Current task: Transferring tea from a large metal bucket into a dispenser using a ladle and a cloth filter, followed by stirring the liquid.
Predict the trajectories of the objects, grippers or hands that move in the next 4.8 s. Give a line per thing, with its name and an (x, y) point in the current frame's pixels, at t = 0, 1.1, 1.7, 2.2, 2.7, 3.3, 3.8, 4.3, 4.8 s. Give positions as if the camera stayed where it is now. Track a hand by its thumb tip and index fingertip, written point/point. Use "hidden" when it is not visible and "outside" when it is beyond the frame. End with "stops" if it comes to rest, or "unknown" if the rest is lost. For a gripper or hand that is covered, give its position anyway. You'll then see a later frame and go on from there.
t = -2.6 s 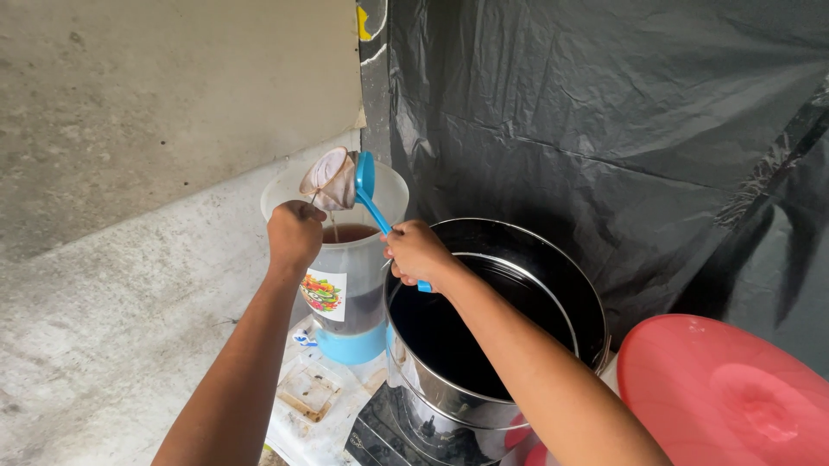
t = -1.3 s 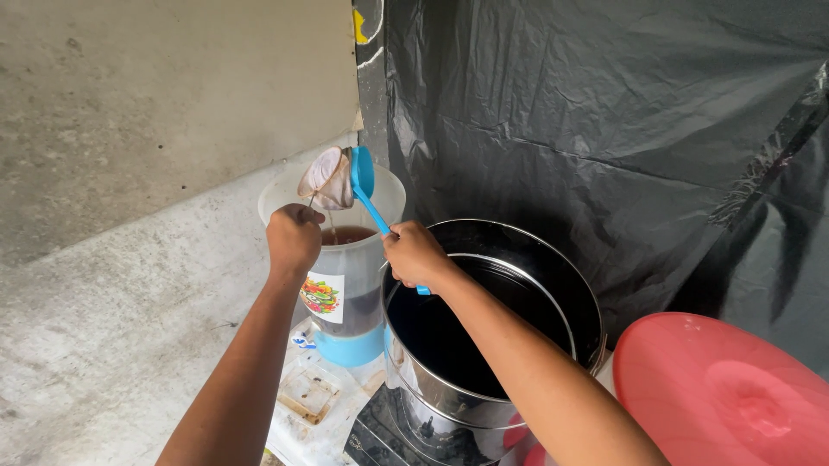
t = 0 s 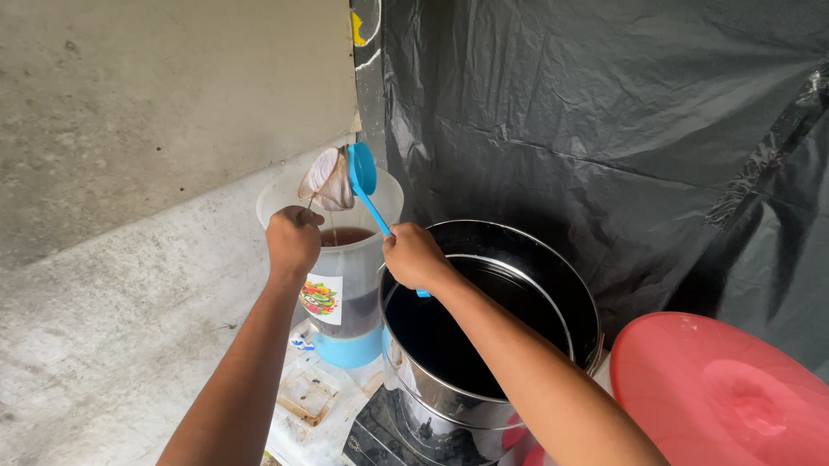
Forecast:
right hand: (388, 240)/(392, 238) (386, 240)/(389, 239) (389, 238)/(392, 233) (391, 240)/(393, 238) (388, 235)/(393, 233) (386, 235)/(388, 233) (389, 234)/(391, 228) (392, 232)/(396, 227) (404, 239)/(410, 234)

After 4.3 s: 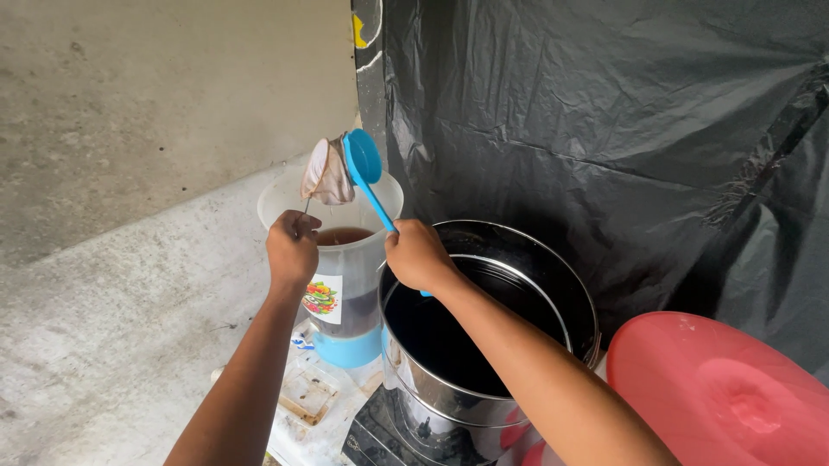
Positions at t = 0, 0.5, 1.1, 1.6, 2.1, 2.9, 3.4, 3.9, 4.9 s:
blue plastic ladle: (368, 193) (380, 203) (392, 197) (404, 170) (446, 182) (519, 229) (499, 194) (387, 192) (342, 233)
cloth filter with wire handle: (326, 175) (325, 175) (304, 160) (304, 169) (334, 189) (337, 192) (307, 173) (296, 172) (295, 181)
left hand: (302, 219)/(313, 218) (299, 219)/(313, 218) (279, 206)/(292, 208) (282, 212)/(294, 215) (305, 221)/(312, 227) (305, 239)/(317, 238) (269, 232)/(283, 226) (271, 231)/(274, 230) (256, 227)/(265, 230)
right hand: (391, 231)/(396, 226) (403, 238)/(409, 233) (420, 234)/(428, 221) (444, 216)/(446, 198) (503, 222)/(505, 208) (621, 256)/(596, 240) (596, 230)/(577, 224) (425, 228)/(429, 221) (365, 231)/(376, 225)

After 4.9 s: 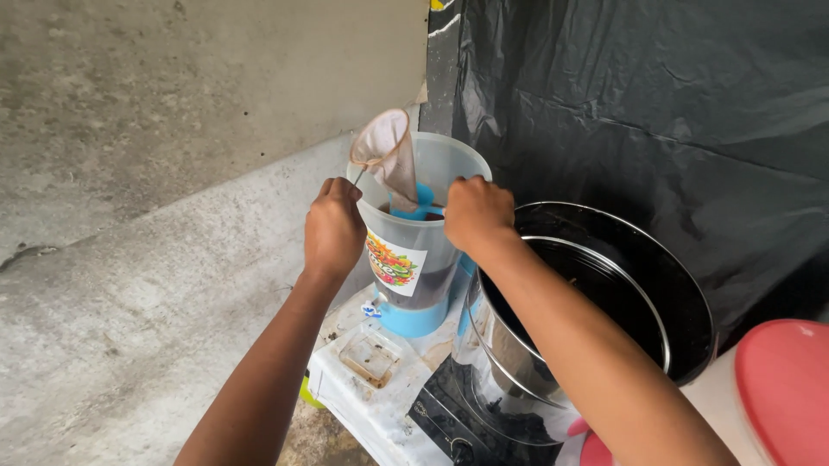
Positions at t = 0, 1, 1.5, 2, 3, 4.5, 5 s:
cloth filter with wire handle: (386, 151) (370, 147) (349, 154) (327, 244) (356, 352) (361, 340) (334, 339)
left hand: (347, 196)/(354, 200) (339, 210)/(350, 207) (325, 231)/(334, 226) (319, 325)/(321, 310) (348, 408)/(356, 401) (370, 405)/(371, 400) (365, 424)/(374, 418)
right hand: (454, 206)/(463, 200) (383, 222)/(379, 208) (338, 257)/(342, 228) (330, 317)/(314, 299) (348, 395)/(343, 392) (363, 388)/(369, 383) (373, 378)/(368, 385)

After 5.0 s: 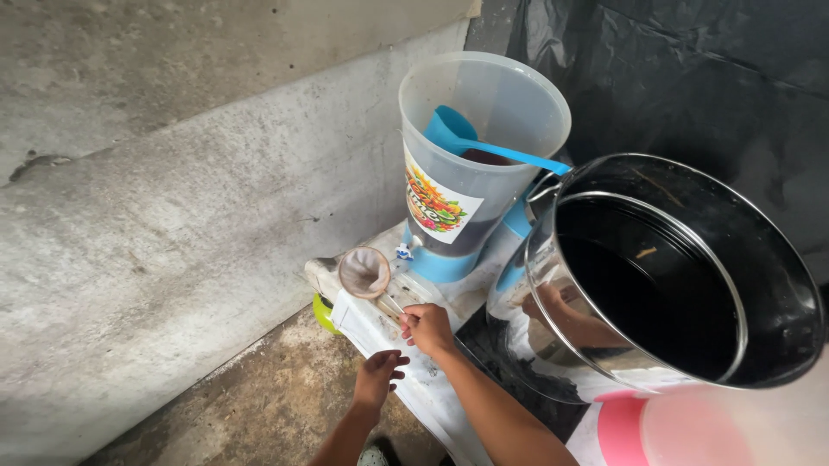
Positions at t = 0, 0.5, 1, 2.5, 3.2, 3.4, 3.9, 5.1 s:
blue plastic ladle: (482, 146) (482, 146) (482, 146) (486, 141) (522, 95) (545, 92) (643, 78) (683, 273)
cloth filter with wire handle: (365, 274) (387, 291) (397, 292) (415, 294) stops
left hand: (394, 358)/(401, 353) (391, 362)/(399, 358) (390, 369)/(398, 365) (463, 195)/(459, 139) (467, 202)/(478, 162) (471, 199)/(485, 184) (493, 199)/(506, 192) (530, 200)/(537, 194)
right hand: (403, 315)/(397, 322) (405, 336)/(401, 339) (411, 338)/(418, 336) (506, 146)/(518, 141) (603, 121)/(587, 140) (629, 119)/(620, 147) (762, 124)/(758, 119) (753, 251)/(769, 238)

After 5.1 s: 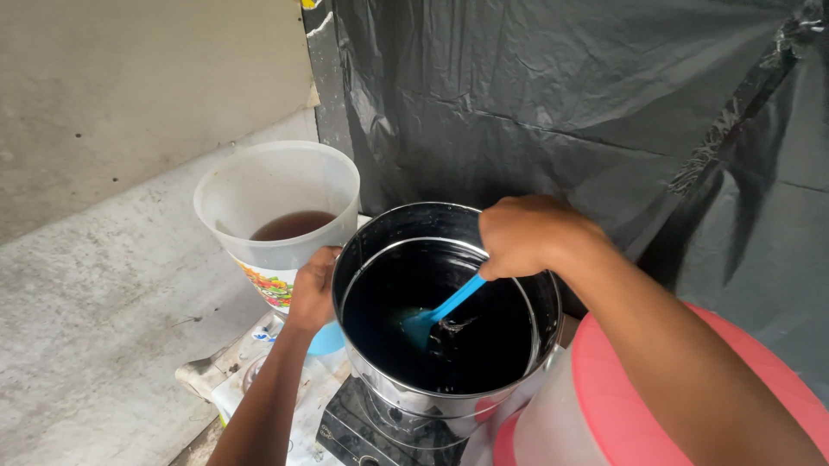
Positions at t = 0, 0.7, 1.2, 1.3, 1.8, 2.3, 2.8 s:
blue plastic ladle: (448, 306) (421, 266) (461, 252) (469, 254) (478, 293) (432, 312) (430, 293)
right hand: (488, 275)/(503, 261) (425, 237)/(420, 235) (470, 194)/(468, 208) (472, 187)/(474, 212) (421, 225)/(463, 255) (407, 212)/(446, 249) (495, 197)/(478, 250)

